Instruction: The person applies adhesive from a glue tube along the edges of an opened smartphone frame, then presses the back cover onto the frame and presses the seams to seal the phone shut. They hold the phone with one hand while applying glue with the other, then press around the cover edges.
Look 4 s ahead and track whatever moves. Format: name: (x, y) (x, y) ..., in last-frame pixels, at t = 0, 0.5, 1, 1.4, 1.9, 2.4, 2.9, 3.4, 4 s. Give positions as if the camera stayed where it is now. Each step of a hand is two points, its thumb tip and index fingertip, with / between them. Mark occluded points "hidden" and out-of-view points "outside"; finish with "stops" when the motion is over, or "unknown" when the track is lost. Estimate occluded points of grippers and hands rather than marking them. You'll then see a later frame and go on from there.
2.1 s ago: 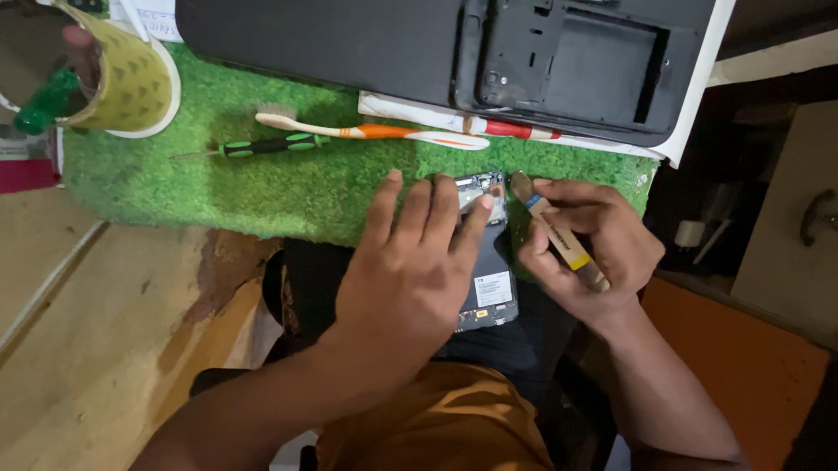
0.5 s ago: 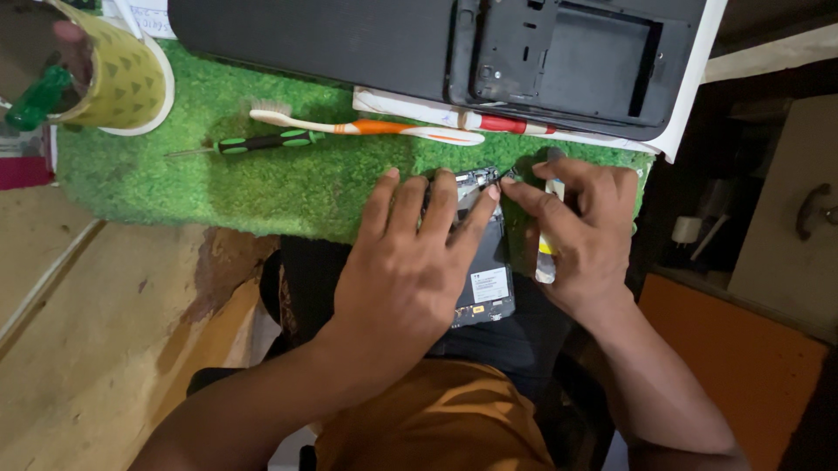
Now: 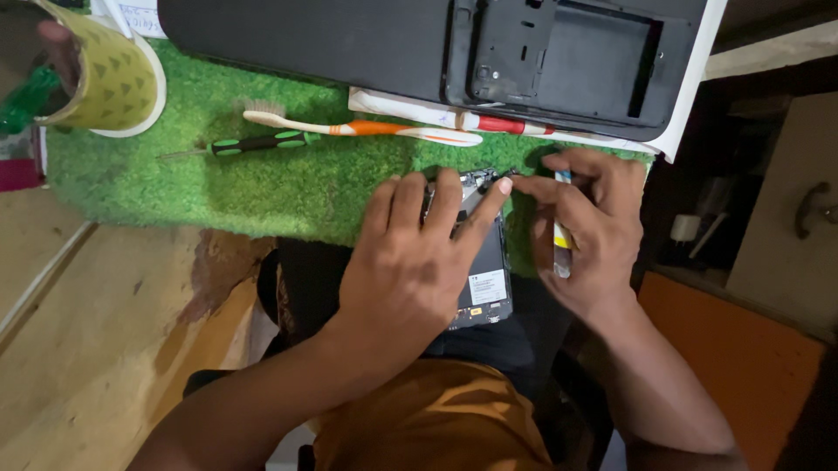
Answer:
flat pry tool with blue and yellow bands: (562, 222) (594, 214) (574, 230) (575, 234) (566, 235) (570, 234) (574, 231) (567, 237) (575, 227)
right hand: (550, 209)/(525, 180) (566, 212)/(572, 183) (540, 221)/(549, 200) (541, 214)/(554, 202) (532, 222)/(541, 207) (528, 217)/(542, 205) (536, 213)/(549, 198) (531, 221)/(542, 212) (547, 210)/(545, 189)

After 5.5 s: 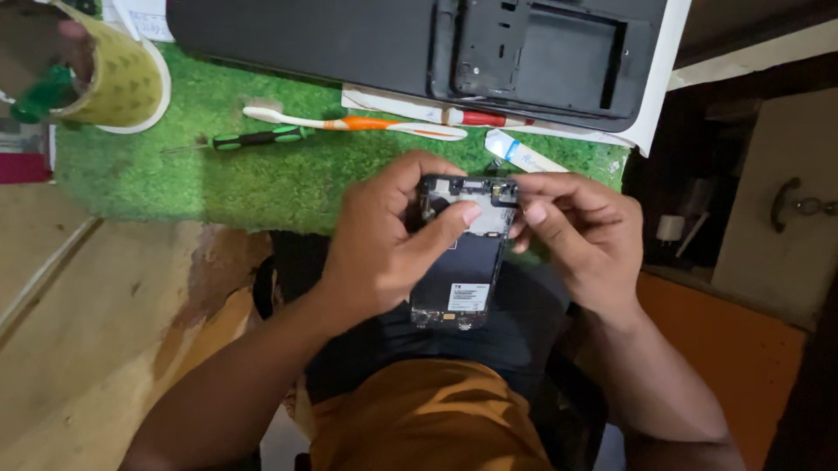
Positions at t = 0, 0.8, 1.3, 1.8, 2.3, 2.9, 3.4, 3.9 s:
opened smartphone: (463, 253) (476, 266) (467, 275) stops
left hand: (471, 210)/(463, 189) (488, 227)/(481, 200) (491, 232)/(457, 237) (491, 229)/(456, 238) (500, 252)/(470, 240) (494, 241)/(462, 241) (489, 240)/(464, 234) (489, 231)/(455, 240)
right hand: (534, 209)/(521, 186) (525, 219)/(520, 201) (515, 238)/(513, 218) (515, 235)/(514, 225) (520, 231)/(518, 221) (533, 237)/(515, 221) (517, 238)/(509, 226) (509, 238)/(509, 227)

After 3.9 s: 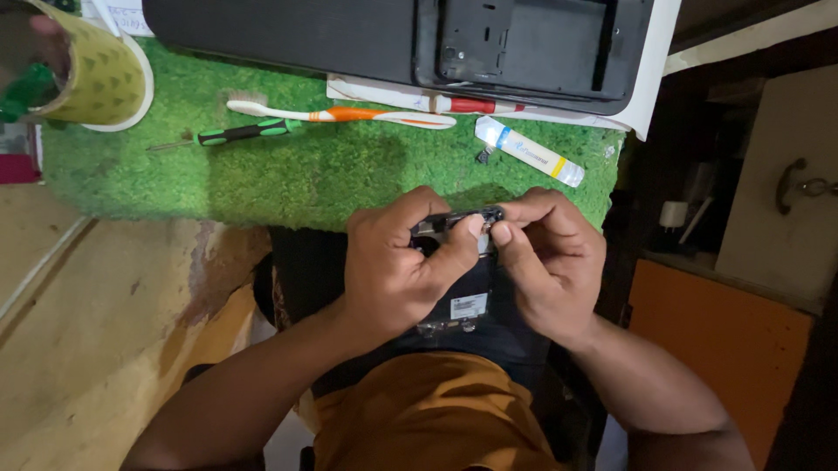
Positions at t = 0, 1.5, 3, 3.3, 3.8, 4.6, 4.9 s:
opened smartphone: (463, 270) (491, 229) (476, 204) (457, 187) (416, 164) (397, 161) (378, 153)
left hand: (479, 220)/(445, 231) (461, 199)/(471, 186) (454, 193)/(461, 181) (442, 168)/(442, 162) (397, 149)/(379, 129) (387, 179)/(361, 121) (368, 170)/(342, 115)
right hand: (502, 227)/(501, 216) (549, 190)/(555, 179) (541, 182)/(542, 153) (561, 169)/(564, 135) (472, 248)/(457, 241) (552, 121)/outside (556, 122)/(623, 8)

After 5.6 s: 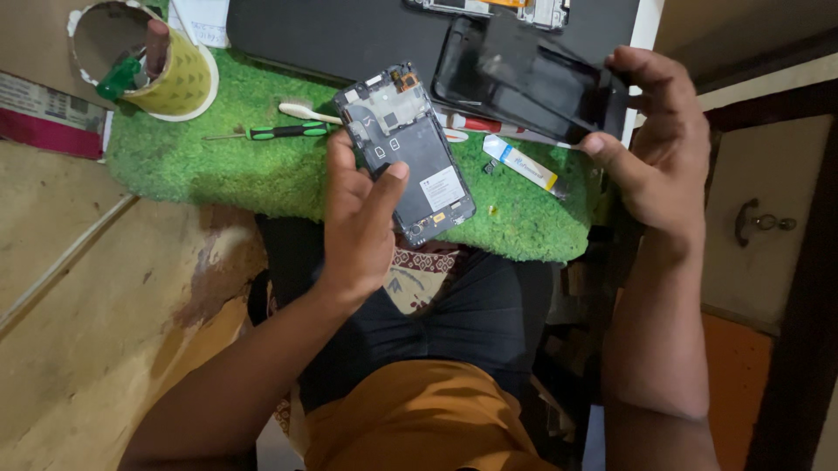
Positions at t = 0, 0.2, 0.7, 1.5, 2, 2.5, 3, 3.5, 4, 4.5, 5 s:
opened smartphone: (406, 154) (411, 153) (419, 149) (427, 150) (422, 156) (425, 158) (427, 161) (434, 162) (423, 159) (477, 171) (478, 192)
black phone rear housing with battery cutout: (553, 81) (601, 53) (430, 135) (434, 140) (434, 148) (432, 151) (432, 157) (436, 160) (425, 158) (476, 169) (477, 189)
left hand: (400, 168)/(380, 125) (402, 171)/(388, 131) (379, 186)/(388, 117) (428, 185)/(385, 101) (439, 205)/(361, 94) (449, 211)/(376, 92) (451, 214)/(380, 92) (442, 231)/(374, 85) (433, 228)/(376, 83) (430, 176)/(428, 121) (430, 186)/(450, 174)
right hand: (582, 137)/(624, 60) (625, 130)/(653, 59) (453, 209)/(500, 154) (456, 233)/(471, 153) (457, 247)/(468, 162) (454, 252)/(464, 169) (459, 244)/(456, 187) (453, 259)/(442, 209) (467, 236)/(443, 211) (542, 181)/(529, 162) (525, 198)/(521, 177)

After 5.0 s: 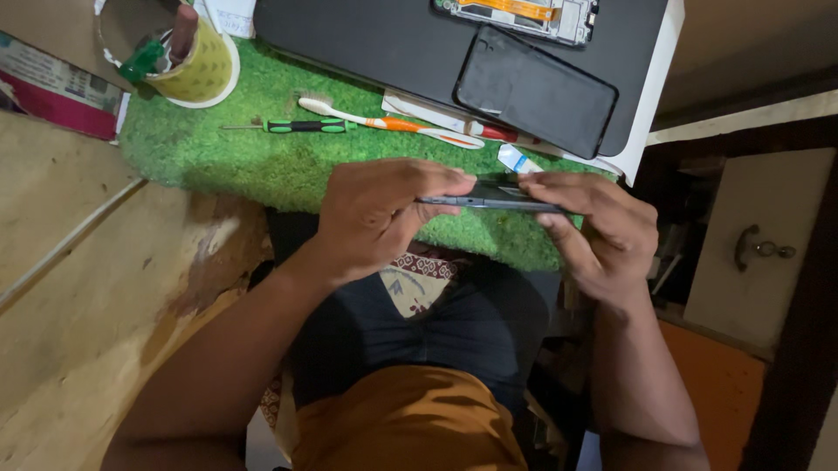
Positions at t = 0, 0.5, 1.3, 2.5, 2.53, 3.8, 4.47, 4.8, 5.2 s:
opened smartphone: (492, 200) (493, 202) (493, 196) (490, 211) (489, 212) (497, 208) (500, 214) stops
black phone rear housing with battery cutout: (492, 196) (493, 199) (493, 193) (492, 210) (492, 211) (497, 215) (500, 220) (508, 218) (507, 219)
left hand: (445, 191)/(467, 180) (457, 209)/(467, 180) (441, 196)/(454, 187) (454, 225)/(468, 212) (453, 225)/(468, 212) (478, 233)/(476, 210) (481, 226)/(482, 211) (497, 239)/(510, 203) (502, 234)/(505, 209)
right hand: (538, 209)/(536, 187) (550, 213)/(548, 196) (561, 206)/(571, 191) (552, 220)/(562, 208) (552, 221)/(562, 209) (558, 208)/(561, 195) (551, 222)/(560, 207) (533, 226)/(542, 211) (530, 225)/(537, 210)

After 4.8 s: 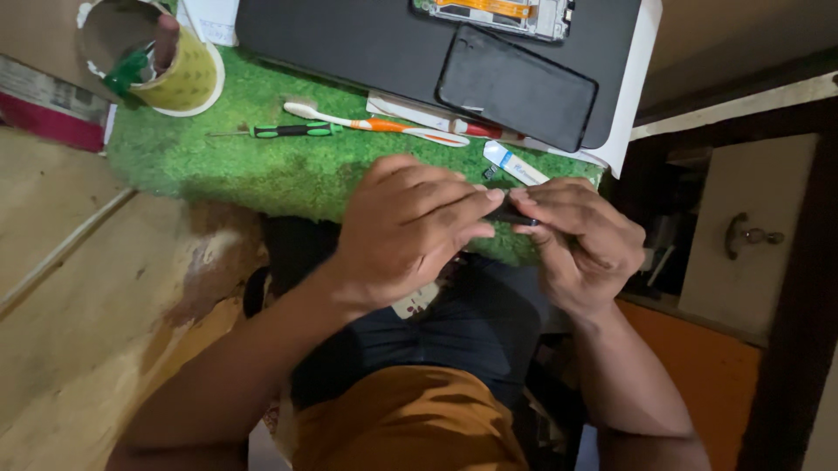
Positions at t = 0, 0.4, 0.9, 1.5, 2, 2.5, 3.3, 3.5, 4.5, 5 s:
opened smartphone: (491, 209) (489, 211) (497, 207) (468, 192) (469, 194) (485, 203) (486, 239) (477, 260) (488, 163) (381, 179)
black phone rear housing with battery cutout: (495, 213) (493, 215) (499, 212) (468, 191) (469, 193) (485, 201) (486, 236) (477, 260) (488, 163) (381, 179)
left hand: (485, 235)/(495, 197) (489, 229)/(490, 204) (484, 221)/(481, 210) (503, 242)/(496, 228) (498, 241)/(490, 236) (483, 240)/(480, 231) (486, 227)/(485, 199) (483, 217)/(482, 191) (426, 160)/(434, 160) (344, 150)/(379, 88)
right hand: (520, 220)/(528, 205) (517, 220)/(523, 205) (530, 221)/(536, 197) (502, 242)/(514, 216) (498, 239)/(515, 224) (514, 238)/(525, 226) (520, 235)/(527, 214) (523, 234)/(519, 217) (579, 169)/(581, 171) (454, 246)/(447, 257)

